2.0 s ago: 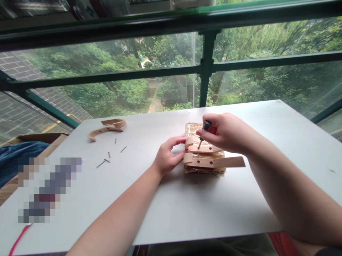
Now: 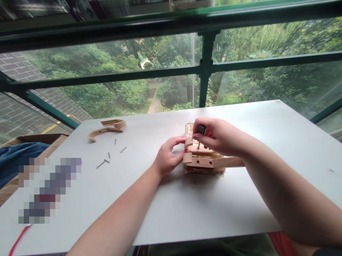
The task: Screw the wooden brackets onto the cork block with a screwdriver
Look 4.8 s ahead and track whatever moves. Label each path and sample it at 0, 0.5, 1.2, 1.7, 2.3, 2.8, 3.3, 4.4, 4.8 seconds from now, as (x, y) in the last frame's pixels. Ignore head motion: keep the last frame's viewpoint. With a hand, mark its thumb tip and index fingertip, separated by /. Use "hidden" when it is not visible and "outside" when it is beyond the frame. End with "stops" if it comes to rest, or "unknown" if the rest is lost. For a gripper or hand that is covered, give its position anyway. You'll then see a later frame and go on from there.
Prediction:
small black-handled screwdriver: (200, 134) (200, 133) (200, 132) (201, 128) (203, 124) (205, 126) (201, 131) (203, 132) (203, 132)
right hand: (197, 138)/(198, 138) (195, 138)/(192, 134) (194, 134)/(192, 131) (195, 132)/(194, 123) (197, 125)/(199, 121) (199, 126)/(201, 125) (195, 136)/(198, 134) (201, 137)/(205, 131) (200, 135)/(201, 134)

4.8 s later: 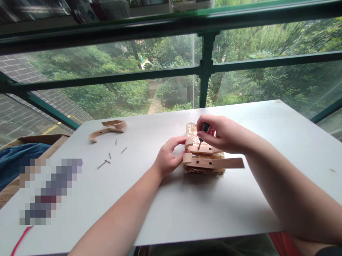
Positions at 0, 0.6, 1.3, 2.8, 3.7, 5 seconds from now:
right hand: (200, 135)/(201, 135) (195, 135)/(198, 136) (196, 135)/(192, 133) (201, 138)/(202, 135) (197, 129)/(200, 128) (196, 137)/(194, 141)

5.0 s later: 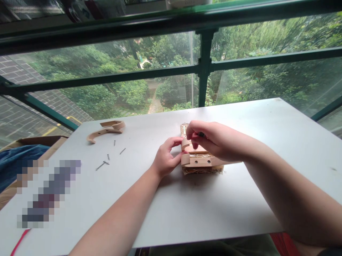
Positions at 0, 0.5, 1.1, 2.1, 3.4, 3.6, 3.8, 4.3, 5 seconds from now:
right hand: (194, 138)/(192, 141) (201, 136)/(191, 132) (195, 131)/(199, 132) (196, 140)/(203, 135) (201, 141)/(195, 139) (197, 138)/(200, 137) (194, 137)/(208, 135) (195, 133)/(193, 125) (202, 132)/(201, 133)

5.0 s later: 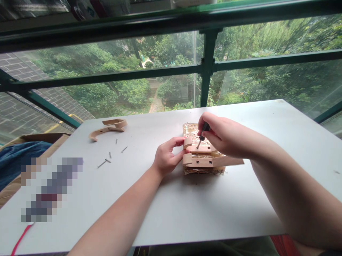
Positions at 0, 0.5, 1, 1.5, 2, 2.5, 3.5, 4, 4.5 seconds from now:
small black-handled screwdriver: (204, 132) (203, 132) (201, 133) (204, 132) (202, 156) (201, 174) (190, 169) (192, 166) (193, 168)
cork block with wooden brackets attached: (203, 149) (203, 149) (203, 150) (203, 152) (200, 176) (198, 183) (200, 187) stops
left hand: (188, 152)/(187, 141) (188, 152)/(187, 141) (188, 151)/(187, 141) (188, 152)/(189, 142) (181, 177)/(183, 164) (180, 187)/(179, 169) stops
right hand: (205, 132)/(203, 133) (197, 133)/(206, 133) (196, 135)/(206, 135) (196, 131)/(208, 132) (192, 154)/(203, 156) (207, 178)/(197, 175) (179, 169)/(181, 153) (194, 171)/(192, 152) (195, 174)/(198, 157)

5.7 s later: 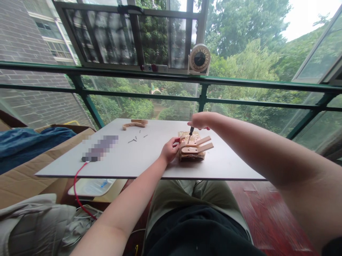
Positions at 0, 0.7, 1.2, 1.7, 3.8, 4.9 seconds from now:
right hand: (186, 126)/(198, 130) (186, 134)/(187, 130) (189, 133)/(193, 131) (189, 134)/(192, 131) (185, 133)/(187, 131) (189, 138)/(191, 135)

